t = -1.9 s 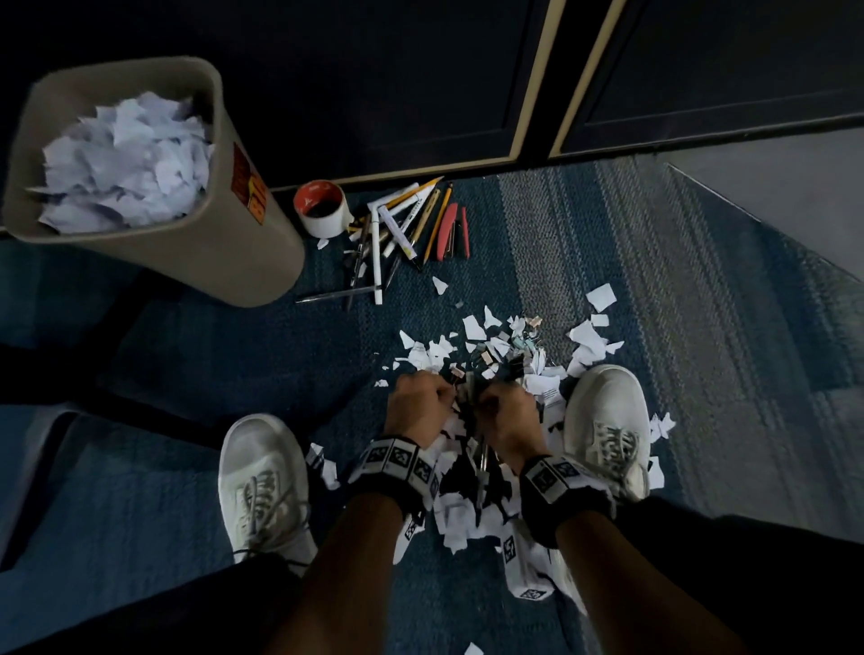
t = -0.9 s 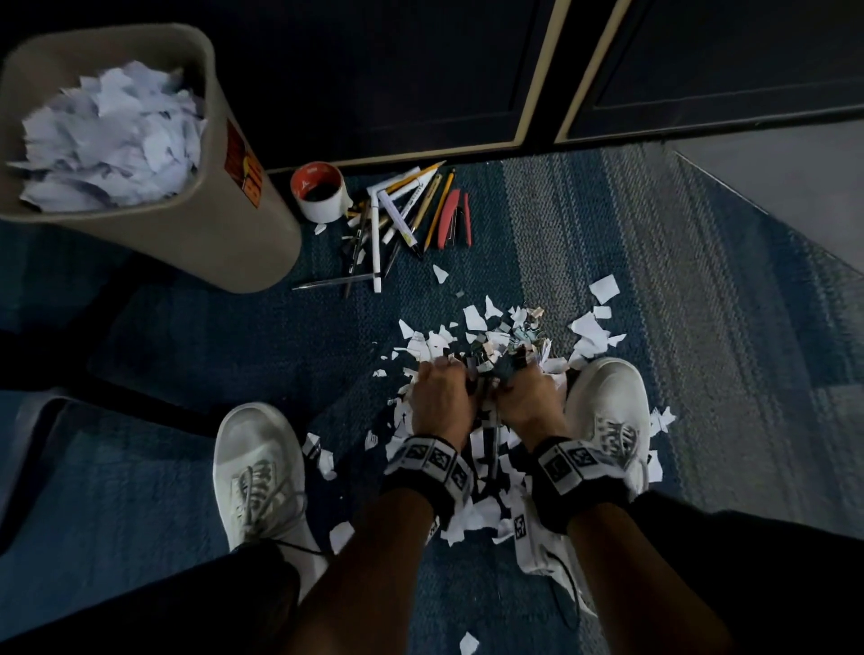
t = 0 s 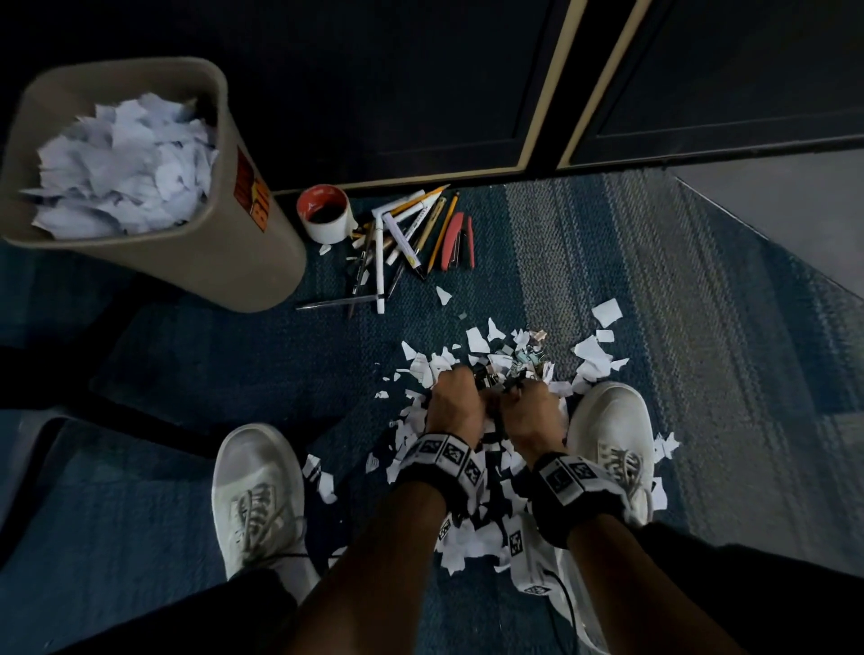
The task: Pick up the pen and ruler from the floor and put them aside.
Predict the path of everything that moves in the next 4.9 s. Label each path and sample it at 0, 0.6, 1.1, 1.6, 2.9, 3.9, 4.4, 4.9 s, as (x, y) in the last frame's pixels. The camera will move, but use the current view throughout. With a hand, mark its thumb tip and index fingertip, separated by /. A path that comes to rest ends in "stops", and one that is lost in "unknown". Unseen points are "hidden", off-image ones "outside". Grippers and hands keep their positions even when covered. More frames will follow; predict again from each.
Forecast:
left hand: (479, 387)/(470, 384) (473, 373)/(472, 385) (462, 379)/(468, 372) (463, 388)/(468, 391) (468, 369)/(463, 369) (452, 390)/(452, 379) (452, 386)/(458, 380) (453, 395)/(445, 392)
right hand: (500, 396)/(508, 399) (505, 401)/(508, 405) (493, 394)/(495, 387) (487, 398)/(499, 403) (496, 390)/(493, 382) (489, 378)/(486, 373) (478, 385)/(463, 381) (480, 365)/(484, 370)

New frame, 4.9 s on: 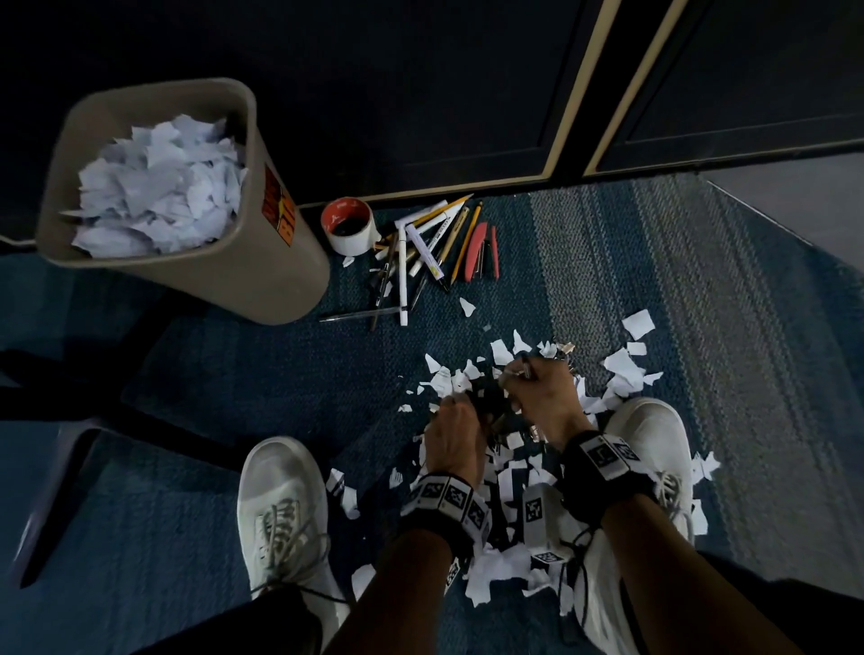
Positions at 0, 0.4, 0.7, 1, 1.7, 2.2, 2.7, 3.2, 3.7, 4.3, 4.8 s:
dark ballpoint pen: hidden hidden (525, 374) (494, 305) (450, 308) stops
handful of white paper scraps: hidden hidden hidden hidden hidden (460, 367) (460, 367) (436, 375) (427, 424) (465, 376) (443, 373)
left hand: (478, 410)/(469, 406) (470, 415)/(468, 411) (486, 416)/(477, 412) (436, 311)/(433, 311) (417, 398)/(424, 389) (478, 399)/(447, 354) (406, 390)/(414, 380) (412, 390)/(408, 367) (413, 436)/(425, 430) (406, 393)/(387, 365) (409, 396)/(421, 394)
right hand: (505, 379)/(510, 385) (498, 383)/(501, 386) (500, 382)/(503, 385) (462, 313)/(467, 315) (504, 358)/(493, 371) (496, 375)/(521, 334) (502, 369)/(490, 371) (469, 380)/(456, 366) (439, 449)/(442, 425) (481, 378)/(481, 363) (472, 383)/(471, 372)

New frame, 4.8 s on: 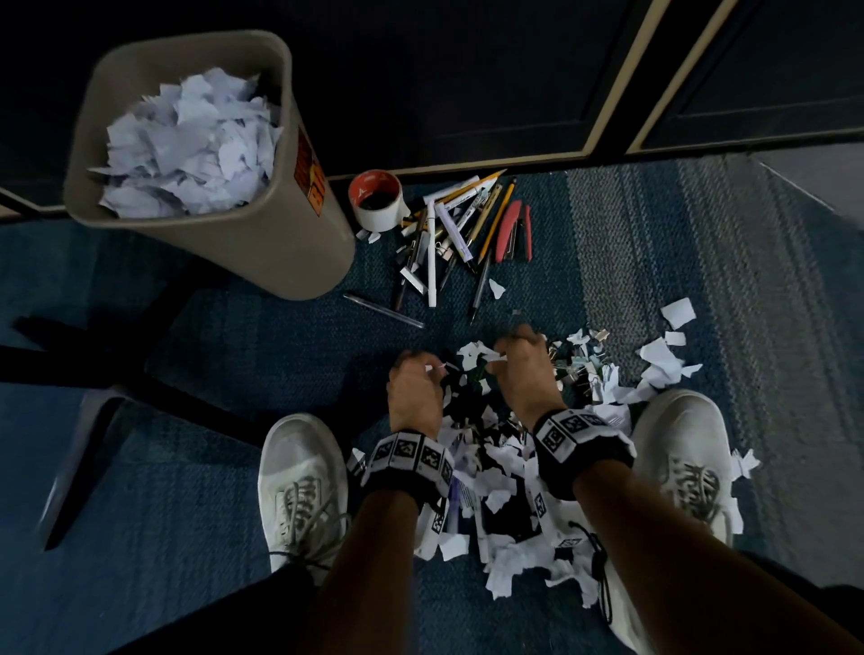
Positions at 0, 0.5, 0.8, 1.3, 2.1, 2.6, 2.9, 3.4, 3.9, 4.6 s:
purple pen: (454, 508) (454, 508) (454, 508) (454, 508) hidden hidden hidden hidden hidden (449, 435)
long white pen: (479, 527) (479, 527) (479, 527) (479, 527) (479, 527) (479, 527) (479, 527) hidden hidden (459, 431)
flat black rectangular case: hidden hidden hidden hidden hidden hidden hidden hidden (514, 461) (526, 413)
handful of white paper scraps: (479, 354) (455, 362) (450, 371) (355, 186) (8, 129) hidden hidden hidden hidden hidden
left hand: (434, 379)/(447, 377) (451, 398)/(455, 381) (446, 403)/(456, 409) (390, 227)/(383, 227) (220, 175)/(238, 160) (447, 479)/(446, 500) (469, 493)/(447, 500) (469, 490)/(453, 490) (479, 495)/(466, 492) (448, 461)/(448, 443)
right hand: (500, 367)/(499, 357) (461, 379)/(458, 353) (466, 368)/(454, 377) (422, 212)/(425, 201) (364, 142)/(322, 117) (544, 514)/(543, 513) (514, 548)/(522, 516) (504, 506)/(519, 530) (492, 512)/(515, 507) (533, 461)/(548, 445)

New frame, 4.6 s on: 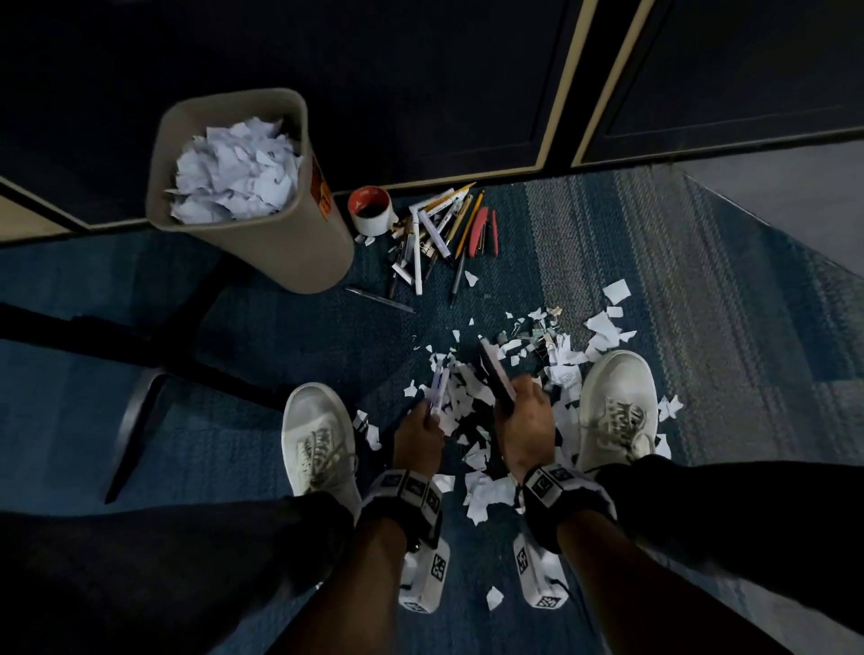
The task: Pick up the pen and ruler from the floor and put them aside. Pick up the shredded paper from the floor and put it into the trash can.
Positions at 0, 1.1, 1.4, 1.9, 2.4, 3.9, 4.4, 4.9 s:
purple pen: (435, 394) (430, 348) (409, 330) (428, 217) (470, 270) stops
long white pen: (443, 392) (441, 358) (421, 333) (443, 234) (453, 243) stops
flat black rectangular case: (497, 375) (488, 341) (447, 337) (445, 213) stops
left hand: (434, 414)/(434, 403) (443, 377)/(454, 378) (435, 344)/(446, 352) (446, 233)/(449, 237) (446, 366)/(412, 340) (506, 328)/(519, 324) (511, 331)/(515, 329) (509, 319)/(510, 317)
right hand: (500, 406)/(511, 393) (477, 370)/(483, 358) (456, 354)/(448, 345) (495, 353)/(486, 353) (514, 352)/(510, 348) (556, 334)/(545, 336) (545, 332)/(552, 325) (551, 330)/(558, 319)

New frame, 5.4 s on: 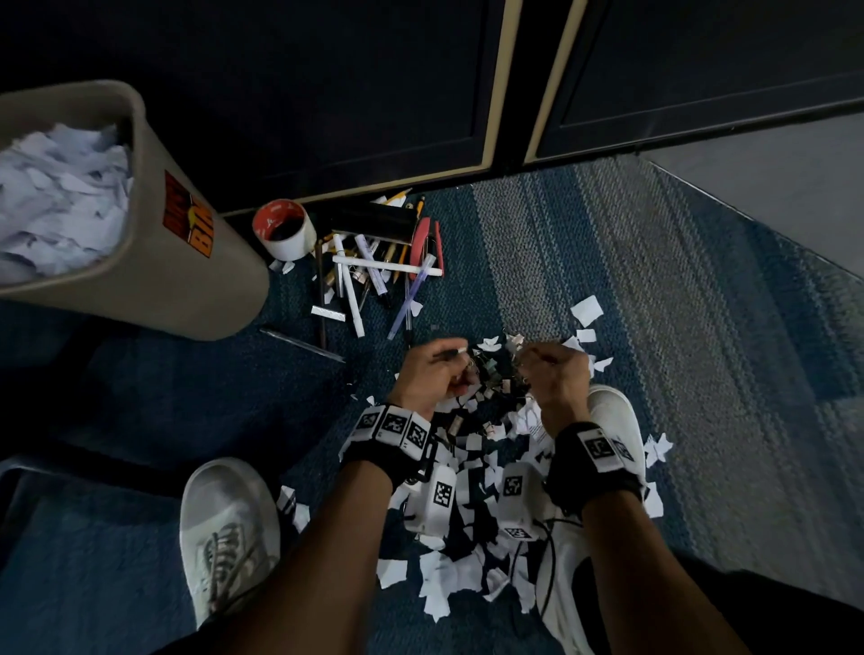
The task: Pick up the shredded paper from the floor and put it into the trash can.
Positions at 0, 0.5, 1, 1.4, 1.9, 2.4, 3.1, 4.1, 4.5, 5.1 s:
bunch of small binder clips: (462, 358) (463, 361) (465, 360) (459, 365) (445, 361) (448, 364) (452, 361) (456, 354) (435, 363) (418, 363)
left hand: (465, 361)/(469, 346) (462, 339)/(475, 345) (461, 350)/(469, 346) (449, 328)/(471, 350) (445, 330)/(450, 360) (447, 331)/(466, 352) (461, 346)/(468, 357) (466, 342)/(474, 350) (433, 330)/(451, 345) (413, 336)/(430, 345)
right hand: (522, 357)/(516, 361) (507, 354)/(508, 346) (520, 351)/(513, 357) (498, 349)/(484, 350) (479, 374)/(484, 362) (482, 351)/(482, 344) (497, 387)/(483, 389) (504, 357)/(502, 354) (492, 356)/(477, 353) (482, 364)/(479, 374)

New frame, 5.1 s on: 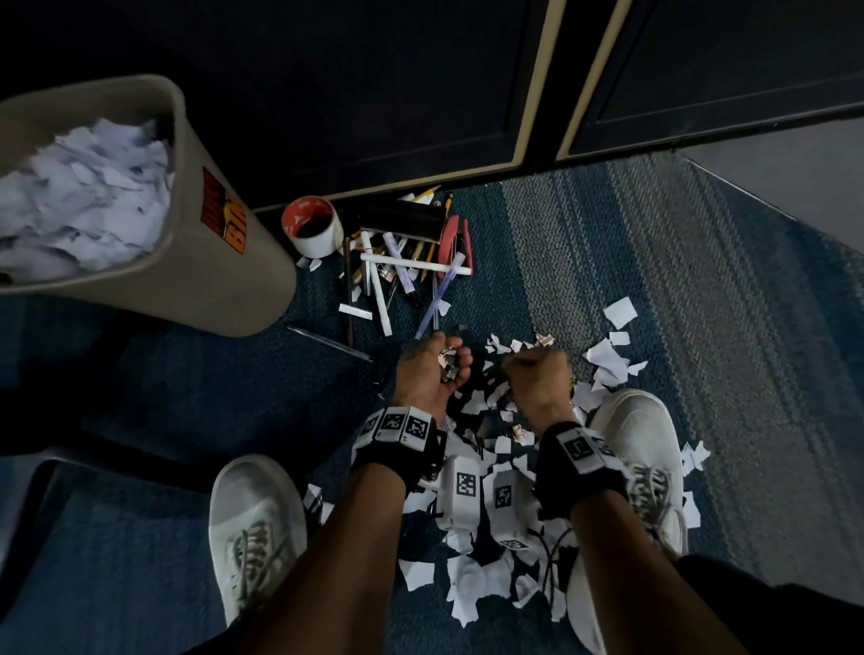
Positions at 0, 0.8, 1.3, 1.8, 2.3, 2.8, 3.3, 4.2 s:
bunch of small binder clips: (448, 363) (391, 282) (392, 289) stops
beige binder clip: (544, 340) (547, 341) (539, 339) (448, 288) (464, 330) stops
left hand: (444, 336)/(461, 346) (389, 294)/(381, 286) (451, 365)/(451, 360) (447, 353)/(450, 347) (436, 308)/(423, 300) (444, 327)/(456, 321) (444, 364)/(433, 344) (464, 411)/(473, 381)
right hand: (512, 365)/(510, 375) (557, 361)/(552, 344) (540, 347)/(541, 335) (507, 311)/(503, 320) (543, 349)/(547, 336) (526, 357)/(516, 349) (484, 358)/(500, 333) (502, 395)/(490, 383)

